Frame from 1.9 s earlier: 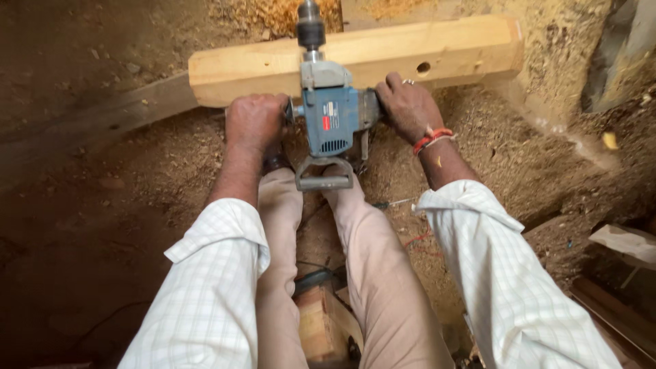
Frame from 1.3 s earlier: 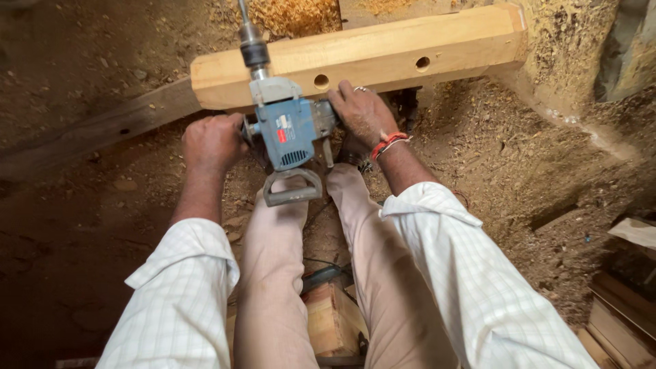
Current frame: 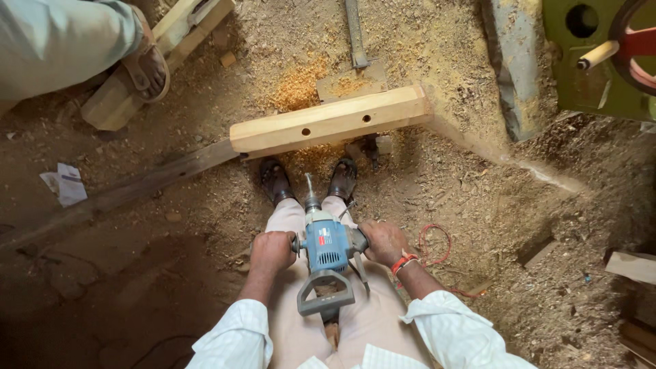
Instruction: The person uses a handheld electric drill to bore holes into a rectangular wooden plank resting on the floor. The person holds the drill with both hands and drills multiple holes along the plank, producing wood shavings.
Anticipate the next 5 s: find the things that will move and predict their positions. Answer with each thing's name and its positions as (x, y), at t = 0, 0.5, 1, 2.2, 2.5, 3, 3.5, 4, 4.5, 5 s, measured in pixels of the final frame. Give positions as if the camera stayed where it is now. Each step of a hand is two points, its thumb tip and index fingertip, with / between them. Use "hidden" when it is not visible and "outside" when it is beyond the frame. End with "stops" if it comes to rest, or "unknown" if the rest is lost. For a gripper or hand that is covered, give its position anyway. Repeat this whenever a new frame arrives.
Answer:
blue electric drill: (326, 241) (325, 210) (318, 189) (316, 186) (316, 179) stops
left hand: (289, 245)/(291, 241) (288, 218)/(289, 213) (280, 194)/(281, 190) (283, 189)/(285, 177) (281, 188)/(281, 176) stops
right hand: (366, 243)/(362, 231) (363, 216)/(361, 206) (354, 197)/(354, 186) (362, 171)/(361, 166) (358, 177)/(359, 168) (355, 175)/(358, 167) (353, 181)/(358, 170) stops

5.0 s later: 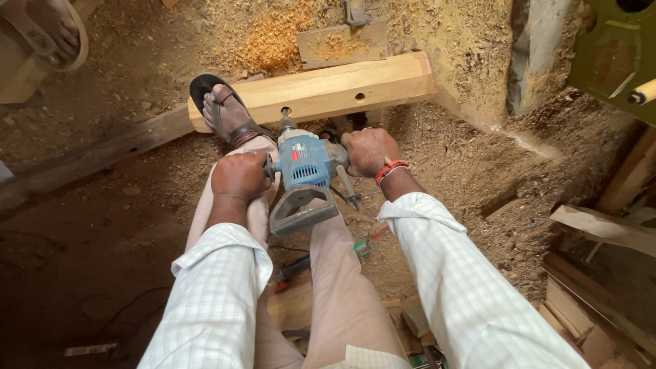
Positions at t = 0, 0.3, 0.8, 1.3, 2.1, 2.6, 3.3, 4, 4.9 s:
blue electric drill: (303, 160) (303, 160) (299, 153) (298, 147) (297, 159) (297, 159) (296, 158) (289, 149) (285, 129)
left hand: (264, 169)/(265, 158) (262, 170)/(265, 157) (265, 169)/(266, 155) (272, 171)/(269, 155) (261, 175)/(259, 165) (259, 176)/(258, 167) (258, 175)/(258, 164) (267, 171)/(256, 167) (254, 171)/(248, 167)
right hand: (347, 163)/(355, 148) (348, 163)/(355, 147) (348, 150)/(353, 137) (349, 132)/(350, 127) (346, 151)/(349, 139) (346, 156)/(348, 144) (347, 152)/(348, 140) (337, 128)/(340, 127) (343, 129)/(343, 126)

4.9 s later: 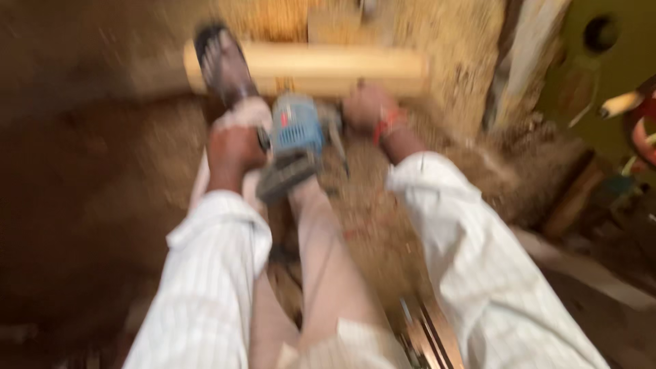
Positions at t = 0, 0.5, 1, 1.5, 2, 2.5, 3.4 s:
blue electric drill: (295, 124) (304, 151) (306, 149) (300, 132) (301, 140) (311, 164) (350, 213)
left hand: (261, 162)/(254, 158) (260, 159)/(260, 153) (260, 158)/(261, 154) (264, 164)/(259, 156) (266, 166)/(264, 151) (268, 172)/(266, 163) (285, 192)/(301, 176)
right hand: (351, 130)/(350, 128) (347, 153)/(353, 141) (346, 159)/(351, 145) (347, 129)/(349, 130) (353, 138)/(355, 137) (351, 170)/(351, 161) (363, 244)/(371, 229)

